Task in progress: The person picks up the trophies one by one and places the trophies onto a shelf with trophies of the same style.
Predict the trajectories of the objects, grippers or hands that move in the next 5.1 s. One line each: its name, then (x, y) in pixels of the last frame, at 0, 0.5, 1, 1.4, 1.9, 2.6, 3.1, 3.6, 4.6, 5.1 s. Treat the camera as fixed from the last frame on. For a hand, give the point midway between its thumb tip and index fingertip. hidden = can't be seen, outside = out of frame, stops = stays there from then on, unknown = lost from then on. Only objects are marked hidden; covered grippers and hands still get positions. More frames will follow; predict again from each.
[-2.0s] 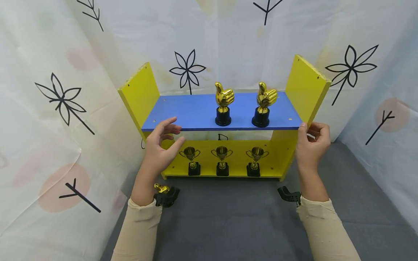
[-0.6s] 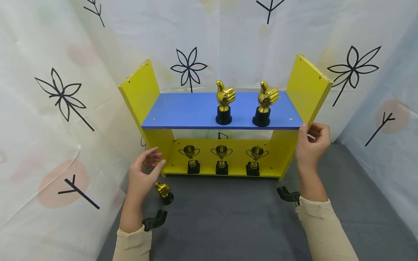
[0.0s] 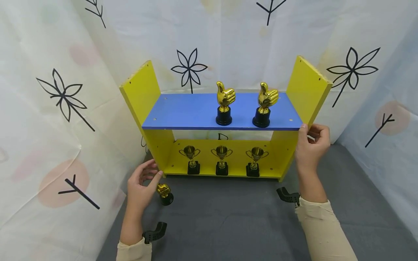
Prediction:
left hand: (156, 167) (159, 174) (159, 179) (158, 179) (158, 178) (160, 181) (161, 183) (161, 184) (164, 185) (165, 186)

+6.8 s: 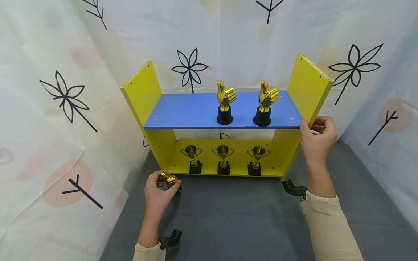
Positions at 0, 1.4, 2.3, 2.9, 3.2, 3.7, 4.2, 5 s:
gold thumbs-up trophy with black base: (173, 183) (180, 174) (181, 169) (182, 164) (182, 162) (183, 157) (183, 153) (183, 144)
left hand: (172, 178) (179, 167) (179, 163) (180, 157) (180, 155) (181, 150) (181, 145) (181, 136)

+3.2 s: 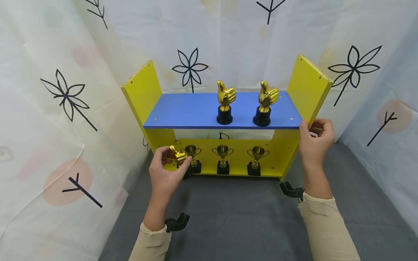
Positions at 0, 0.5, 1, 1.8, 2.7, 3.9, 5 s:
gold thumbs-up trophy with black base: (182, 162) (183, 156) (183, 152) (183, 143) (184, 133) (183, 116) (186, 110)
left hand: (180, 155) (181, 150) (181, 144) (181, 135) (181, 123) (181, 105) (185, 98)

